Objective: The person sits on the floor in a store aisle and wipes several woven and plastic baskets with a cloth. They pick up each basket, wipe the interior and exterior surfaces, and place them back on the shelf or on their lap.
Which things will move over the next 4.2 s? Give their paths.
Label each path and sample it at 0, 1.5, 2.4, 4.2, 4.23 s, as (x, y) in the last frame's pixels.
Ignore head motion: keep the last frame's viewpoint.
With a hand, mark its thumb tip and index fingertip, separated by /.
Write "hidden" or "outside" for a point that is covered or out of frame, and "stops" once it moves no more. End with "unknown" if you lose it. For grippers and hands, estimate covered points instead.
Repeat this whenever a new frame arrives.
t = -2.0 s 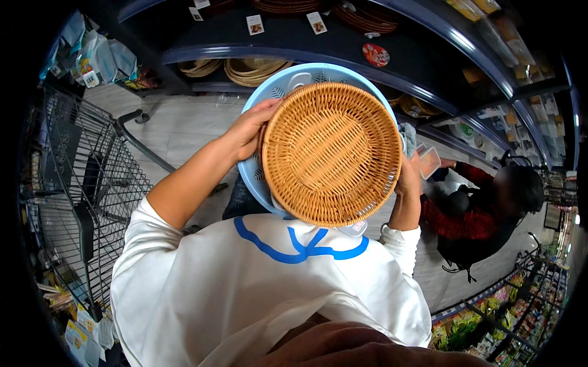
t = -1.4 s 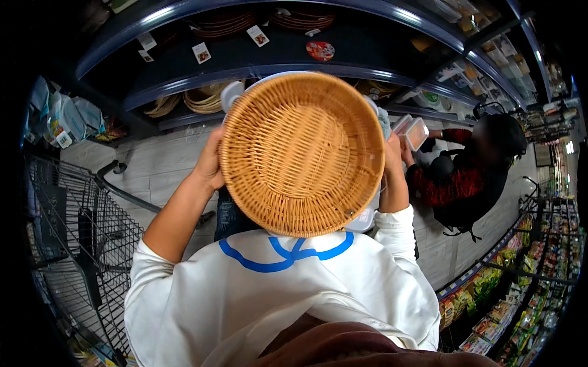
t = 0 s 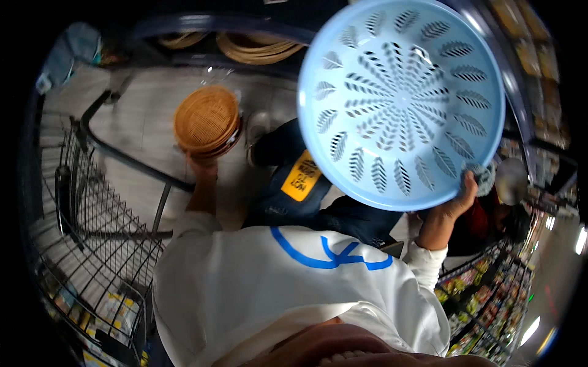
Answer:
gray cleaning cloth: (481, 178) (475, 192) (362, 82) (424, 79) (426, 70)
left hand: (190, 148)/(199, 135) (342, 95)/(351, 82) (331, 85)/(340, 78) (335, 100)/(340, 70) (335, 100)/(341, 71)
right hand: (470, 176)/(460, 154) (479, 192)/(483, 182) (349, 127)/(341, 105) (423, 88)/(433, 79) (419, 79)/(429, 69)

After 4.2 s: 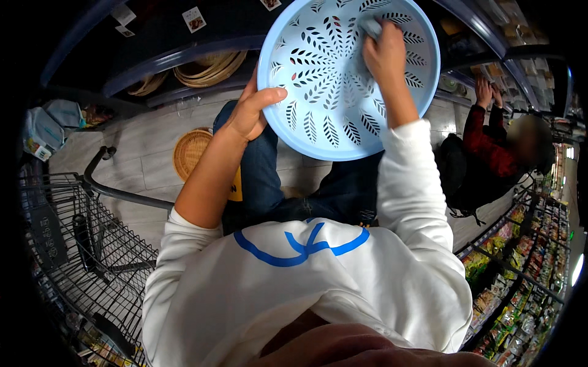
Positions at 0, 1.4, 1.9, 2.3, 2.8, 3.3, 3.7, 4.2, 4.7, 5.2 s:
blue plastic colander: (347, 75) (353, 77) (350, 73) (350, 74) (375, 91) (342, 95) (347, 84) (353, 81) (353, 49) (353, 43)
gray cleaning cloth: (370, 29) (341, 55) (394, 5) (395, 121) (448, 46) outside outside (379, 154) (434, 48) (375, 108)
left hand: (279, 91)/(284, 64) (260, 73)/(279, 61) (263, 87)/(282, 72) (260, 100)/(275, 78) (227, 98)/(278, 51) (226, 86)/(250, 65) (258, 91)/(255, 62) (258, 91)/(256, 62) (272, 89)/(275, 70) (281, 90)/(285, 73)
right hand: (367, 41)/(373, 28) (343, 75)/(334, 48) (399, 21)/(400, 1) (407, 117)/(416, 106) (448, 49)/(447, 30) (335, 12)/outside (383, 20)/outside (391, 149)/(401, 137) (447, 22)/(448, 8) (390, 100)/(390, 92)

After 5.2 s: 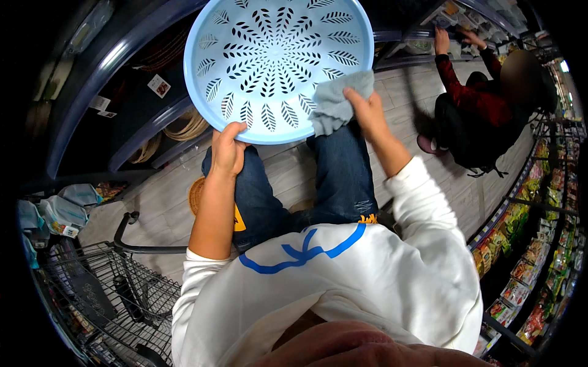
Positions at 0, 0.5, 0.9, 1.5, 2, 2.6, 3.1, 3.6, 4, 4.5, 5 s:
blue plastic colander: (278, 57) (281, 57) (300, 68) (290, 64) (320, 68) (350, 5) outside stops
gray cleaning cloth: (338, 103) (391, 42) (287, 22) (309, 187) (390, 146) (381, 48) (352, 35) (317, 62) (297, 112) stops
left hand: (241, 124)/(242, 106) (247, 127)/(249, 111) (249, 133)/(253, 113) (247, 127)/(251, 111) (253, 110)/(273, 107) (218, 118)/(229, 100) (189, 207)/(180, 211) (218, 215)/(225, 212) (228, 211)/(233, 211) (227, 212)/(231, 213) (226, 206)/(228, 202)
right hand: (348, 89)/(347, 81) (369, 53)/(398, 24) (302, 35)/(287, 27) (292, 167)/(297, 168) (389, 101)/(377, 104) (384, 23)/(377, 31) (362, 12)/(350, 19) (315, 42)/(309, 41) (285, 96)/(281, 92) (285, 95)/(281, 90) (282, 92)/(280, 88)

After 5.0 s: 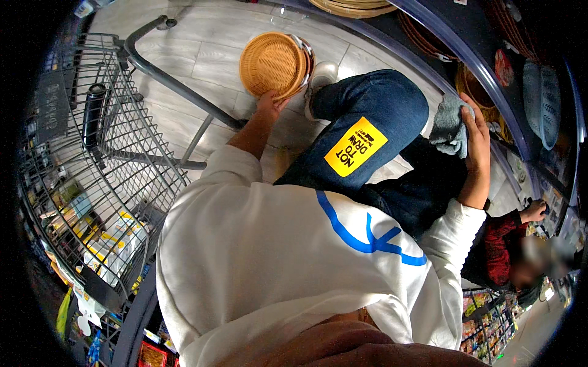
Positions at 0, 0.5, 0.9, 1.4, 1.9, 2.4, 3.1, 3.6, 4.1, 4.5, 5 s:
stack of woven baskets: (276, 66) (306, 49) (460, 135) (493, 144) (471, 123) (470, 119) (481, 134) (474, 150) (470, 142) (398, 219) (411, 218)
gray cleaning cloth: (450, 127) (464, 124) (551, 171) (423, 202) (427, 172) (541, 209) (464, 207) (456, 223) (430, 221) (490, 203) (453, 173)
left hand: (275, 91)/(278, 89) (272, 66)/(289, 56) (346, 57)/(380, 50) (380, 73)/(401, 70) (366, 69)/(380, 66) (368, 79)/(378, 64) (378, 91)/(381, 70) (373, 81)/(383, 71) (375, 71)/(381, 51) (369, 69)/(416, 48) (384, 91)/(409, 74)
right hand: (466, 107)/(461, 96) (487, 120)/(484, 101) (511, 179)/(559, 192) (444, 192)/(458, 177) (419, 178)/(437, 168) (541, 211)/(562, 204) (485, 212)/(484, 189) (429, 234)/(455, 244) (450, 217)/(454, 201) (512, 220)/(515, 193) (432, 194)/(452, 179)

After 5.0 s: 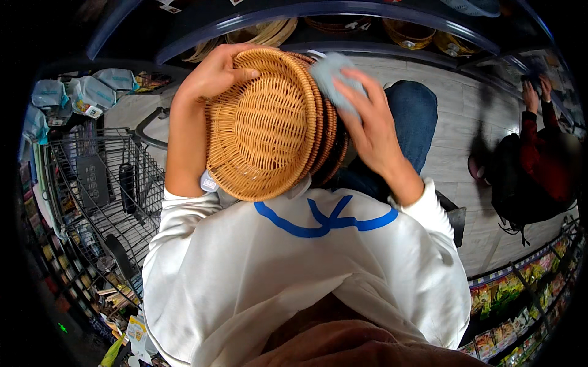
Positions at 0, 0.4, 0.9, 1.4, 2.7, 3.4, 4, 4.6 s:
stack of woven baskets: (274, 125) (267, 123) (258, 124) (256, 123) (285, 126) (262, 126) (264, 129) (265, 130)
gray cleaning cloth: (334, 81) (362, 165) (324, 117) (298, 84) (365, 99) (302, 61) (315, 73) (350, 89)
left hand: (258, 74)/(272, 53) (247, 73)/(255, 56) (245, 76)/(251, 60) (246, 75)/(255, 57) (242, 98)/(251, 56) (243, 77)/(266, 53) (247, 77)/(268, 54) (248, 81)/(271, 58)
right hand: (342, 113)/(331, 85) (376, 165)/(365, 150) (339, 156)/(322, 134) (327, 115)/(313, 88) (359, 108)/(354, 89) (312, 83)/(305, 65) (331, 59)/(314, 45) (352, 74)/(335, 58)

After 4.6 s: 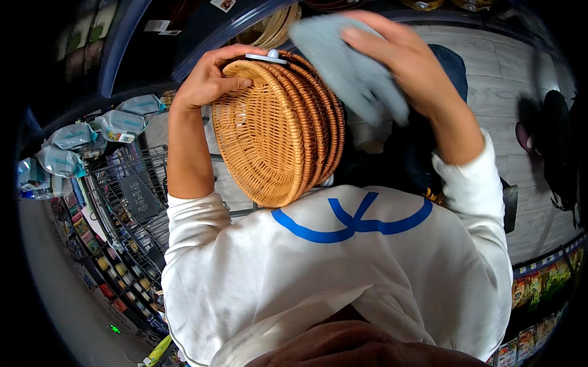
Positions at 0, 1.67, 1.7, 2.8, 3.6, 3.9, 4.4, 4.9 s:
stack of woven baskets: (278, 128) (298, 74) (317, 50) hidden hidden hidden hidden hidden
gray cleaning cloth: (349, 69) (396, 118) (426, 90) hidden hidden hidden hidden (504, 80)
left hand: (250, 83)/(264, 55) (243, 64)/(258, 50) (253, 53)/(268, 41) unknown
right hand: (344, 52)/(324, 38) (402, 38)/(369, 47) (425, 28)/(388, 32) unknown

